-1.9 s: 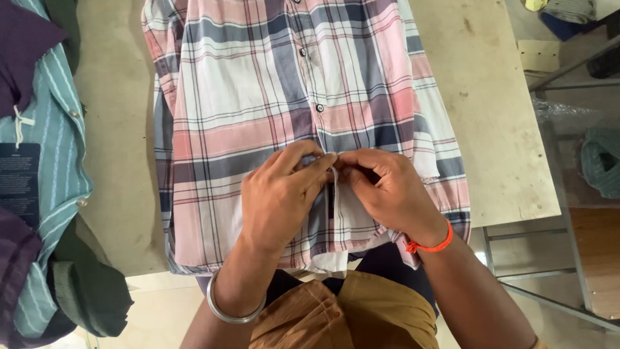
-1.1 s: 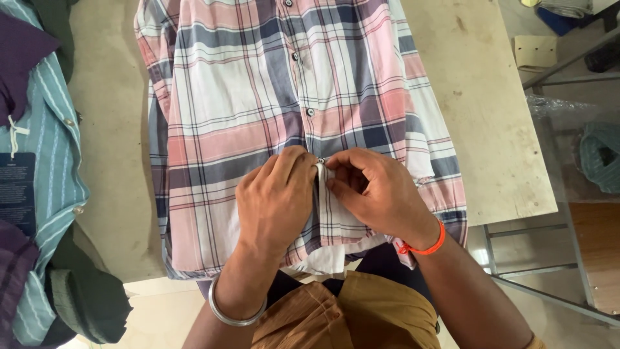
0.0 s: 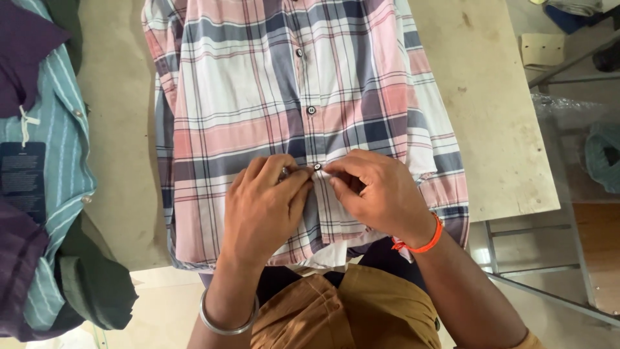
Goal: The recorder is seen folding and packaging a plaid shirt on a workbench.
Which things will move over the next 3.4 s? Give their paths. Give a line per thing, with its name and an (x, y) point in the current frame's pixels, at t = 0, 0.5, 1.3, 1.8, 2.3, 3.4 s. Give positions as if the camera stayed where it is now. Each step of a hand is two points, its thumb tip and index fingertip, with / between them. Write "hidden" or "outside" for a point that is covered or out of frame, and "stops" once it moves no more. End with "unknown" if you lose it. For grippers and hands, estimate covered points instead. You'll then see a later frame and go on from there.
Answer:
pink, white and navy plaid shirt: (295, 102) (303, 114) (311, 128) (303, 146) (294, 167) (323, 216)
left hand: (309, 181)/(307, 173) (327, 270)/(303, 207) (202, 266)/(157, 242) (115, 294)/(115, 289) (140, 314)/(117, 290) (104, 313)/(93, 267)
right hand: (331, 180)/(328, 168) (349, 252)/(340, 235) (435, 227)/(473, 197) (556, 207)/(554, 206) (574, 196)/(600, 179) (572, 191)/(555, 166)

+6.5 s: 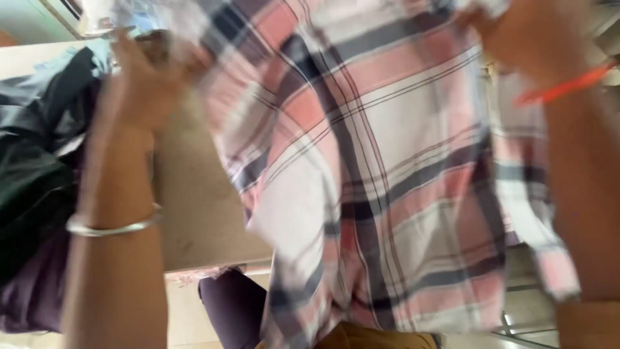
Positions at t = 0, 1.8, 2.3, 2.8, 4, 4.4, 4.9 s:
pink, white and navy plaid shirt: (378, 160) (399, 221) (357, 171) (326, 135) (343, 163) (333, 160) (330, 147)
right hand: (458, 51)/outside (506, 111)/(482, 100) unknown

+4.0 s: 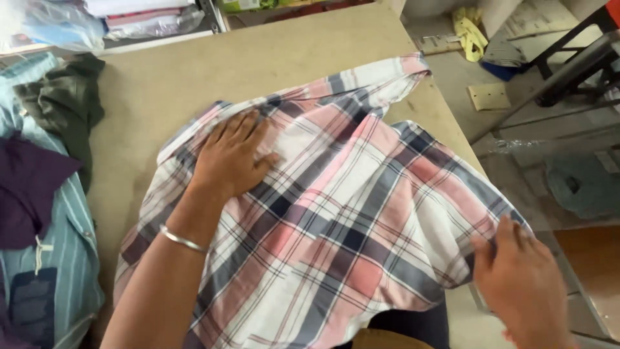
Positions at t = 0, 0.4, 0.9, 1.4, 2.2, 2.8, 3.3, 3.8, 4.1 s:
pink, white and navy plaid shirt: (315, 218) (304, 207) (299, 186) (309, 177) (310, 198) (287, 201) (279, 197) (289, 205) (296, 194)
left hand: (274, 153)/(259, 114) (182, 144)/(151, 123) (173, 136)/(141, 117) (168, 175)/(133, 151) (169, 124)/(153, 97) (175, 288)/(141, 248) (99, 329)/(66, 306) (104, 239)/(46, 215) (99, 211)/(66, 189)
right hand: (476, 230)/(500, 213) (404, 161)/(412, 124) (393, 86)/(385, 62) (395, 102)/(393, 70) (397, 86)/(406, 56) (453, 252)/(463, 198) (502, 226)/(510, 192) (514, 237)/(518, 206) (514, 235)/(515, 205)

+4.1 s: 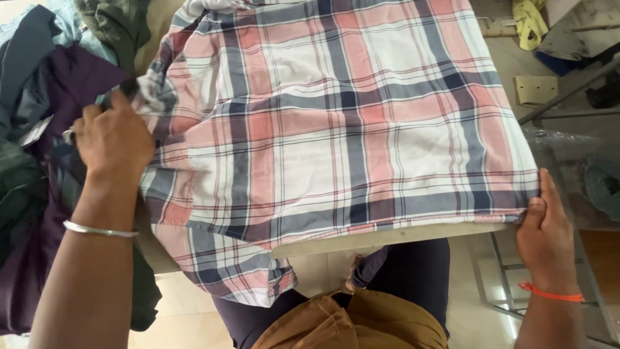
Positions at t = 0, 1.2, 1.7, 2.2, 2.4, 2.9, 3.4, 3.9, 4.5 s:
pink, white and navy plaid shirt: (325, 126) (317, 126) (310, 133) (309, 139) (311, 138) (309, 107) (311, 106) (305, 99) (314, 89)
left hand: (140, 118)/(115, 92) (202, 293)/(207, 259) (165, 287)/(181, 275) (153, 288)/(172, 279) (146, 287)/(166, 279) (114, 193)/(135, 184) (149, 141)/(163, 138) (148, 133)/(164, 127) (257, 151)/(261, 111)
right hand: (538, 197)/(545, 169) (490, 238)/(508, 204) (513, 242)/(509, 232) (525, 248)/(516, 229) (539, 242)/(530, 228) (566, 163)/(552, 158) (504, 99)/(497, 98) (503, 81)/(500, 78) (425, 124)/(427, 84)

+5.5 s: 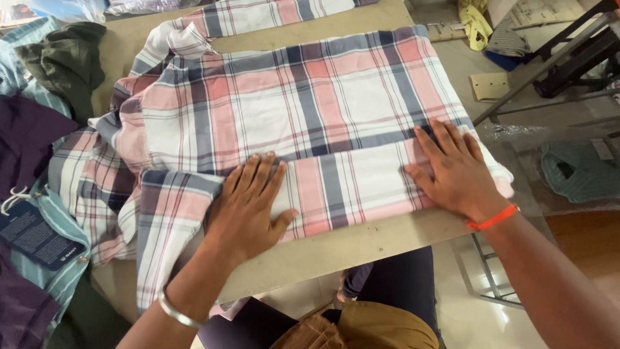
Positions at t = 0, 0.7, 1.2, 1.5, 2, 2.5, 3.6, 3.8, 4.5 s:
pink, white and navy plaid shirt: (291, 136) (281, 168) (279, 168) (279, 167) (295, 168) (289, 159) (294, 158) (295, 159) (286, 165)
left hand: (294, 209)/(279, 162) (265, 212)/(249, 168) (260, 209)/(246, 170) (260, 208)/(247, 169) (252, 214)/(216, 162) outside/(123, 344) (253, 338)/(241, 331) (256, 327)/(226, 316) (268, 259)/(255, 235)
right hand: (409, 169)/(420, 128) (440, 180)/(453, 145) (436, 177)/(450, 143) (434, 174)/(448, 136) (447, 177)/(456, 139) (448, 174)/(481, 134) (398, 308)/(376, 298) (387, 328)/(365, 288) (373, 317)/(362, 297)

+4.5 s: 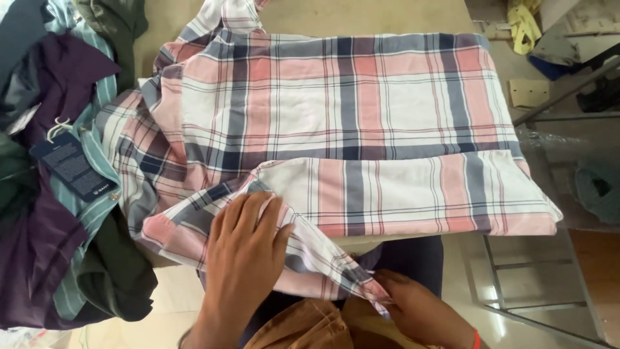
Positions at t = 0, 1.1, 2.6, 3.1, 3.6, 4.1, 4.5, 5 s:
pink, white and navy plaid shirt: (315, 141) (322, 137) (319, 144) (316, 150) (314, 153) (321, 145) (326, 142) (326, 143)
left hand: (287, 229)/(278, 204) (278, 171)/(277, 165) (260, 167)/(260, 155) (254, 180)/(262, 178) (265, 195)/(268, 189) (271, 144)/(282, 133) (309, 188)/(283, 141) (288, 190)/(260, 146)
right hand: (377, 304)/(368, 284) (427, 295)/(424, 274) unknown

